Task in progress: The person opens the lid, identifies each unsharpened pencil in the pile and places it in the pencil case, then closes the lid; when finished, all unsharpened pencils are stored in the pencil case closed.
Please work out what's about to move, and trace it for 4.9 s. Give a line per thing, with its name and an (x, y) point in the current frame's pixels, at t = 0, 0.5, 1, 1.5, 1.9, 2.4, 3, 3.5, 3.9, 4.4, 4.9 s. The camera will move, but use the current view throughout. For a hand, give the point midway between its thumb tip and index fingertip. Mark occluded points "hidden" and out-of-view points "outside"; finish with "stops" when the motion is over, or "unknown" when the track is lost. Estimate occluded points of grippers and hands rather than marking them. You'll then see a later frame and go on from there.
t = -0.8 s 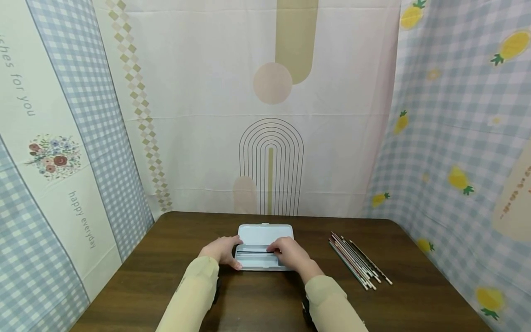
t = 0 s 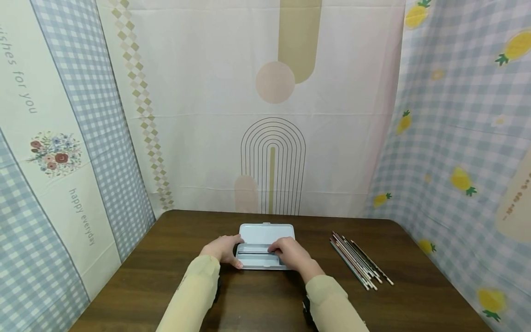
right hand: (274, 253) (274, 253) (274, 254) (275, 255) (291, 251) (307, 251) (331, 252) (345, 256) (348, 263) (348, 267) (349, 268)

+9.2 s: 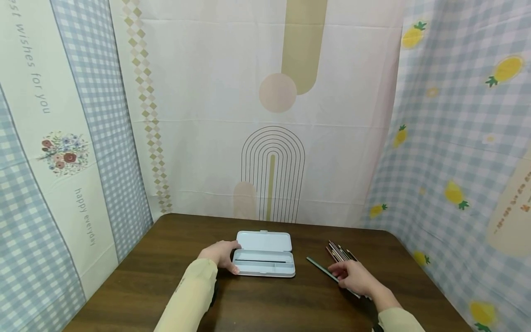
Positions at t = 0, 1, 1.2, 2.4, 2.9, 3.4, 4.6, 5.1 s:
green pencil: (333, 277) (328, 272) (325, 271) (309, 262) (301, 259) (293, 256) (267, 253) (261, 254)
right hand: (336, 277) (331, 274) (328, 272) (313, 264) (307, 261) (300, 258) (275, 253) (270, 254)

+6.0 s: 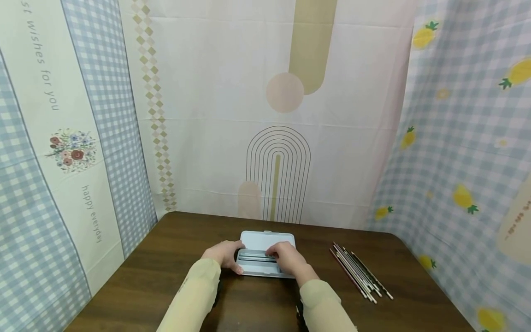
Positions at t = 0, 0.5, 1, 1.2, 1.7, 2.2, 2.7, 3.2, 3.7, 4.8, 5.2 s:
right hand: (272, 256) (272, 256) (272, 256) (272, 256) (278, 254) (289, 255) (304, 257) (322, 259) (338, 260) (348, 271) (347, 272)

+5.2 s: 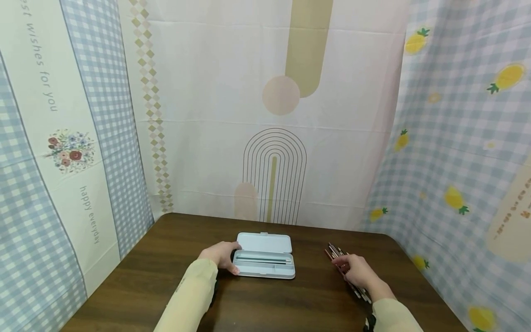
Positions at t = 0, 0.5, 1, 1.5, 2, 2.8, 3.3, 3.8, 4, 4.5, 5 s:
reddish-pink pencil: (342, 273) (339, 274) (338, 275) (337, 276) (336, 276) (334, 278) (332, 274) (318, 264) (313, 261) (299, 257) (289, 257)
right hand: (342, 271) (339, 272) (337, 274) (337, 274) (337, 274) (335, 275) (331, 272) (319, 264) (314, 261) (302, 259) (293, 259)

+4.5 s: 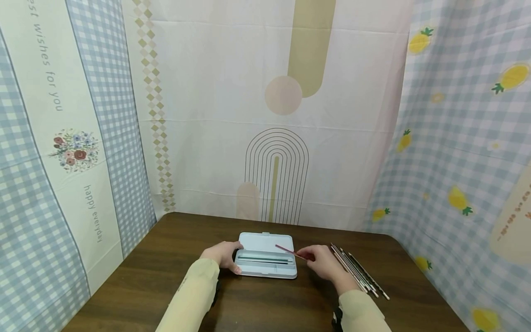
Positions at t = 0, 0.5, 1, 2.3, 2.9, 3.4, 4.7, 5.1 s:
reddish-pink pencil: (301, 256) (291, 256) (283, 256) (268, 255) (263, 255) (263, 258) stops
right hand: (304, 258) (295, 259) (287, 258) (275, 258) (271, 256) (271, 255) (277, 255) (285, 252)

